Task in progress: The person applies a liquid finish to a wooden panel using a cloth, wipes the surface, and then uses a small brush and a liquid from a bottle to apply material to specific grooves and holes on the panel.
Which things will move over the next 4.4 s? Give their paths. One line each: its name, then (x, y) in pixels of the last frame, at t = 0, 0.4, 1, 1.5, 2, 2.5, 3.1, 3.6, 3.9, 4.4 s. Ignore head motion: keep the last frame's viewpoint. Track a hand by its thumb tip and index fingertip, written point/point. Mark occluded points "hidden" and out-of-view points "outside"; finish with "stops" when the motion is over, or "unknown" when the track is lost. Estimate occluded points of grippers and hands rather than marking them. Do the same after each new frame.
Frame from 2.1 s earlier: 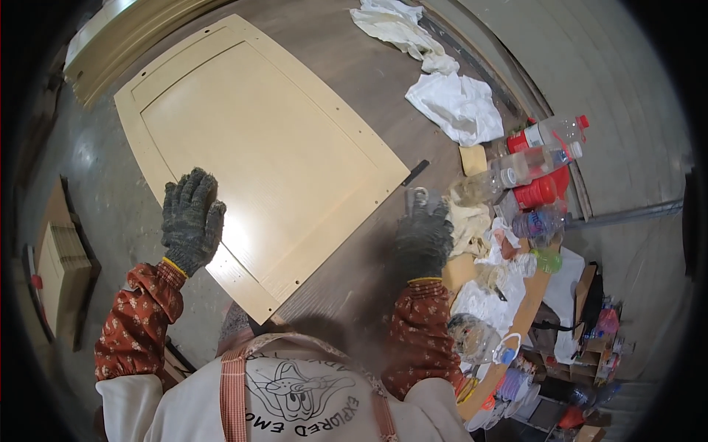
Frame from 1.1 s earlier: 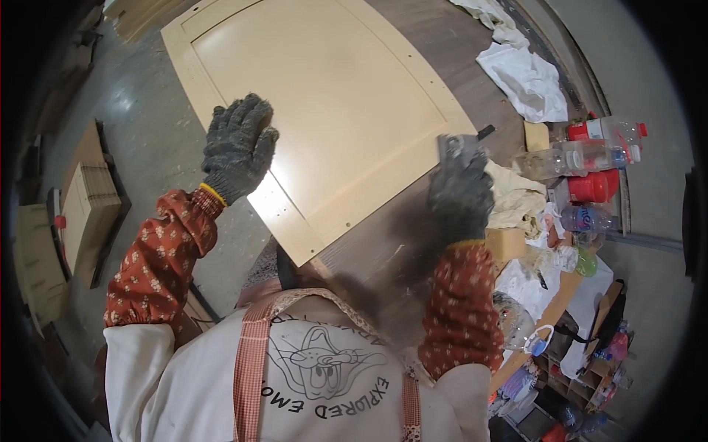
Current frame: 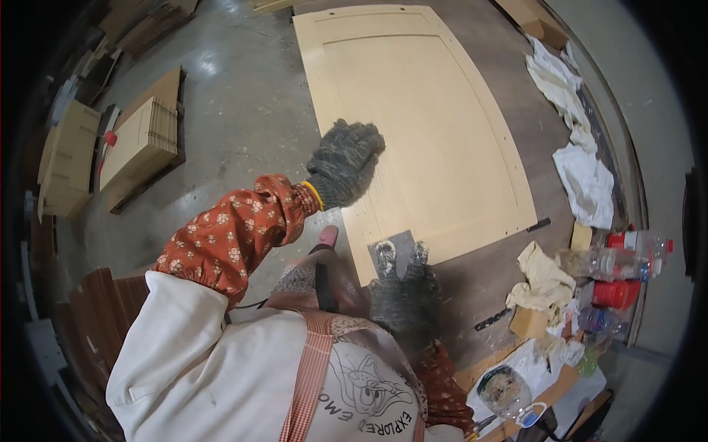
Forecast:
gray sandpaper piece: (393, 254) (350, 260) (320, 133) (306, 57) (351, 14) (394, 20) (464, 81) (480, 223) (502, 301) (504, 337)
left hand: (372, 154)/(377, 143) (364, 161)/(374, 150) (272, 183)/(277, 171) (267, 168)/(271, 164) (266, 130)/(268, 124) (273, 59)/(282, 49) (321, 39)/(334, 24) (326, 37)/(334, 25) (342, 78)/(353, 59) (346, 94)/(353, 82)
right hand: (383, 275)/(401, 258) (355, 289)/(360, 256) (326, 168)/(323, 135) (312, 86)/(312, 59) (348, 29)/(350, 17) (385, 39)/(400, 29) (451, 98)/(480, 91) (456, 220)/(489, 233) (479, 292)/(507, 307) (539, 352)/(567, 334)

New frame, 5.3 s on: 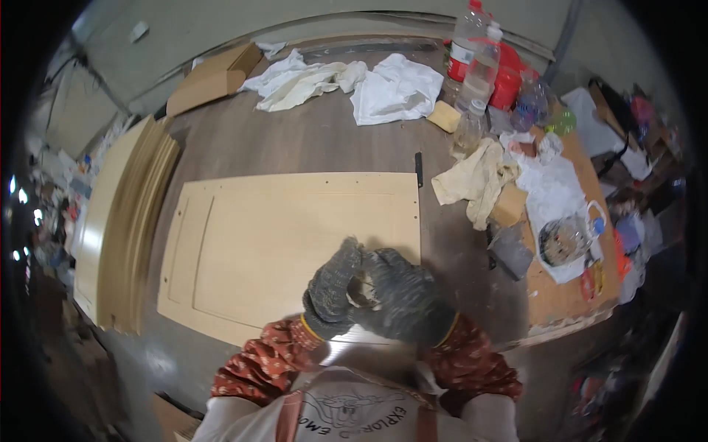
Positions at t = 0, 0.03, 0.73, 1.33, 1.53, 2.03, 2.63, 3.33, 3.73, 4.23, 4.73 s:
small cup of putty: (363, 290) (360, 287) (343, 284) (345, 278) (351, 277) (345, 280) (346, 282) (347, 282) (346, 284) (347, 284) (353, 284)
narrow putty scraper: hidden hidden (360, 276) (359, 267) (394, 266) (434, 206) (435, 203) (431, 205) (429, 204) (435, 197) (436, 205)
left hand: (378, 300)/(357, 251) (373, 299)/(350, 250) (348, 284)/(339, 248) (367, 287)/(341, 245) (366, 285)/(338, 243) (363, 286)/(334, 246) (364, 290)/(338, 248) (364, 289)/(341, 249) (364, 288)/(340, 250) (364, 291)/(341, 250) (365, 288)/(346, 247)
right hand: (368, 298)/(372, 248) (359, 299)/(365, 249) (368, 296)/(370, 285) (374, 280)/(372, 272) (429, 269)/(423, 265) (454, 213)/(446, 218) (451, 218)/(453, 219) (451, 210)/(448, 217) (447, 212)/(444, 218) (457, 208)/(450, 207) (461, 216)/(454, 214)

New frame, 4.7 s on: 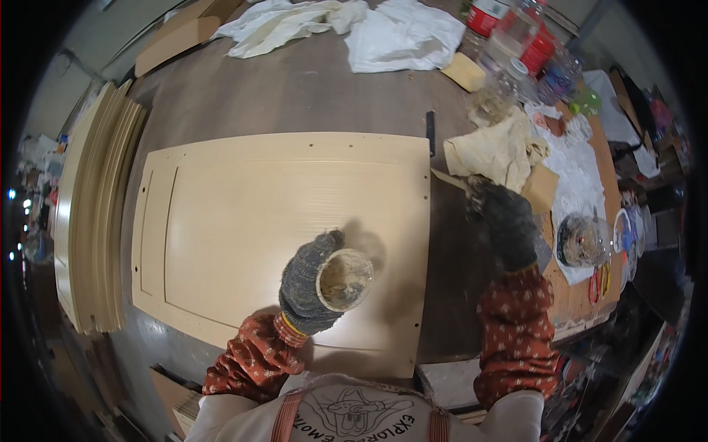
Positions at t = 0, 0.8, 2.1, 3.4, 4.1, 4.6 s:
small cup of putty: (345, 280) hidden (167, 261) (185, 265) (179, 266) (162, 264)
narrow putty scraper: (451, 180) (347, 267) (200, 175) (173, 148) (190, 145) (181, 156)
left hand: (359, 282)/(336, 235) (313, 259)/(313, 223) (163, 263)/(161, 242) (183, 267)/(179, 248) (184, 274)/(171, 250) (171, 269)/(151, 248)
right hand: (481, 199)/(472, 194) (359, 276)/(364, 274) (206, 182)/(208, 186) (174, 147)/(180, 153) (193, 146)/(198, 147) (186, 158)/(182, 149)

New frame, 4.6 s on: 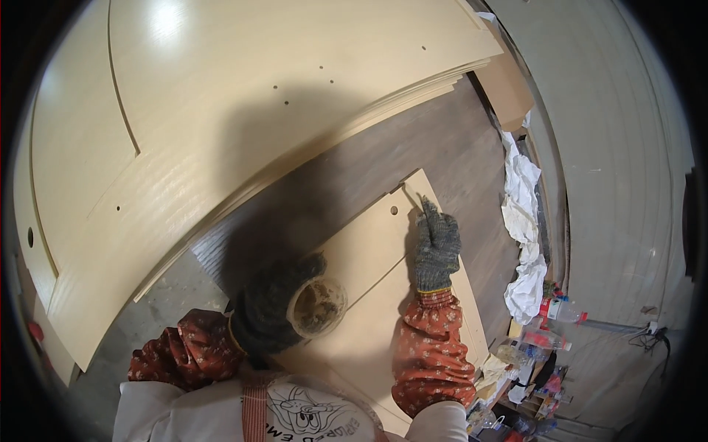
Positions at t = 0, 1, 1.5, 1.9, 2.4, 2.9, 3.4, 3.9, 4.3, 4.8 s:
small cup of putty: (317, 307) (225, 385) (200, 383) (161, 334) (162, 322) (155, 322) (161, 329) (188, 362) (275, 427) outside
narrow putty scraper: (414, 199) (339, 321) (308, 320) (285, 287) (275, 288) (262, 301) (258, 349) (284, 402) outside outside
left hand: (318, 315)/(315, 269) (240, 379)/(218, 351) (214, 377)/(195, 353) (174, 336)/(158, 303) (172, 331)/(166, 292) (166, 327)/(161, 291) (169, 328)/(168, 299) (186, 351)/(200, 338) (262, 412)/(291, 404) (321, 435)/(348, 411)
right hand: (420, 215)/(424, 199) (354, 340)/(347, 326) (311, 341)/(313, 327) (286, 306)/(299, 288) (275, 304)/(290, 285) (268, 321)/(275, 308) (253, 367)/(258, 354) (263, 416)/(283, 414) outside outside

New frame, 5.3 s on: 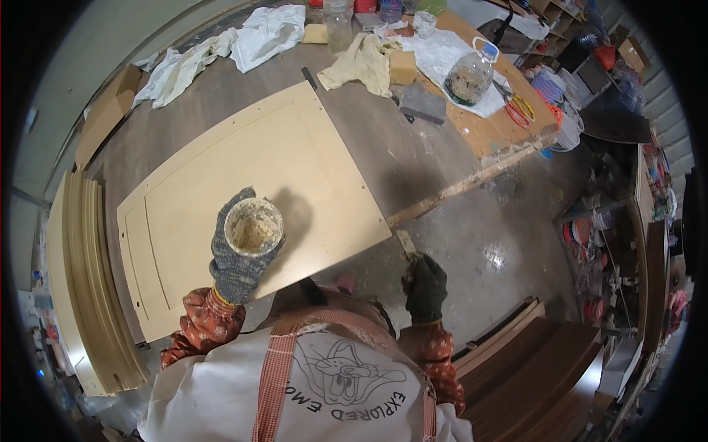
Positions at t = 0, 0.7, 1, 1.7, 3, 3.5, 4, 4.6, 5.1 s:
light wooden door panel: (243, 199) (243, 199) (243, 199) (243, 199) (248, 231) (223, 276) (219, 278) (212, 295) (212, 295)
small cup of putty: (253, 227) (417, 84) (432, 32) (427, 49) stops
narrow putty scraper: (406, 244) (484, 189) (516, 177) hidden hidden hidden hidden hidden hidden
cream-colored rag: (360, 64) (360, 64) (360, 64) (360, 64) (360, 64) (360, 64) (360, 64) (360, 60) (242, 192)
left hand: (282, 236)/(249, 193) (431, 104)/(408, 72) (443, 48)/(425, 31) (318, 125)/(303, 104) (263, 316)/(257, 318) (258, 409)/(249, 409) (299, 354)/(312, 354) (346, 365)/(336, 356) (358, 349)/(346, 343)
right hand: (420, 256)/(410, 255) (499, 200)/(488, 201) (527, 188)/(516, 186) (453, 30)/(447, 25) (359, 191)/(345, 158) (357, 288)/(332, 263) (356, 168)/(345, 160) (373, 38)/(365, 22) (231, 161)/(211, 157)

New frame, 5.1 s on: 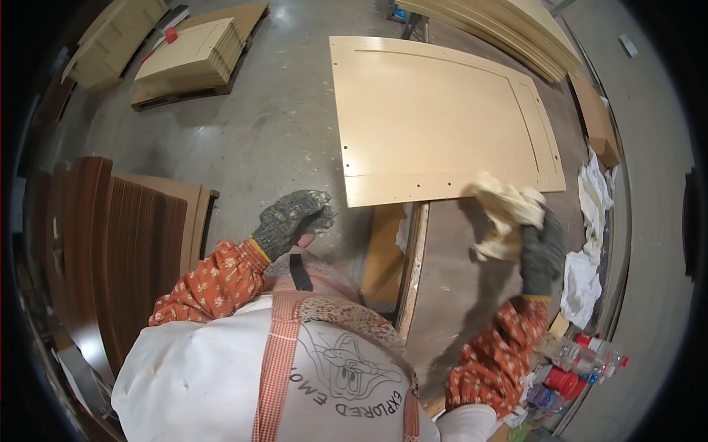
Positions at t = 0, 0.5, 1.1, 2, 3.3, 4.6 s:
light wooden door panel: (442, 119) (442, 119) (423, 137) (450, 152) stops
gray sandpaper piece: (467, 382) (467, 382) (467, 382) (467, 382) (470, 359) (382, 292)
cream-colored rag: (504, 212) (384, 168) (370, 321) (400, 302) (332, 192) (352, 206)
left hand: (310, 205)/(320, 198) (270, 188)/(282, 185) (373, 130)/(379, 145) (379, 162)/(381, 172) (333, 170)/(343, 161) (366, 193)/(374, 188)
right hand: (531, 221)/(541, 207) (410, 186)/(404, 156) (349, 334)/(377, 320) (385, 317)/(396, 306) (450, 355)/(482, 363) (350, 302)/(382, 312)

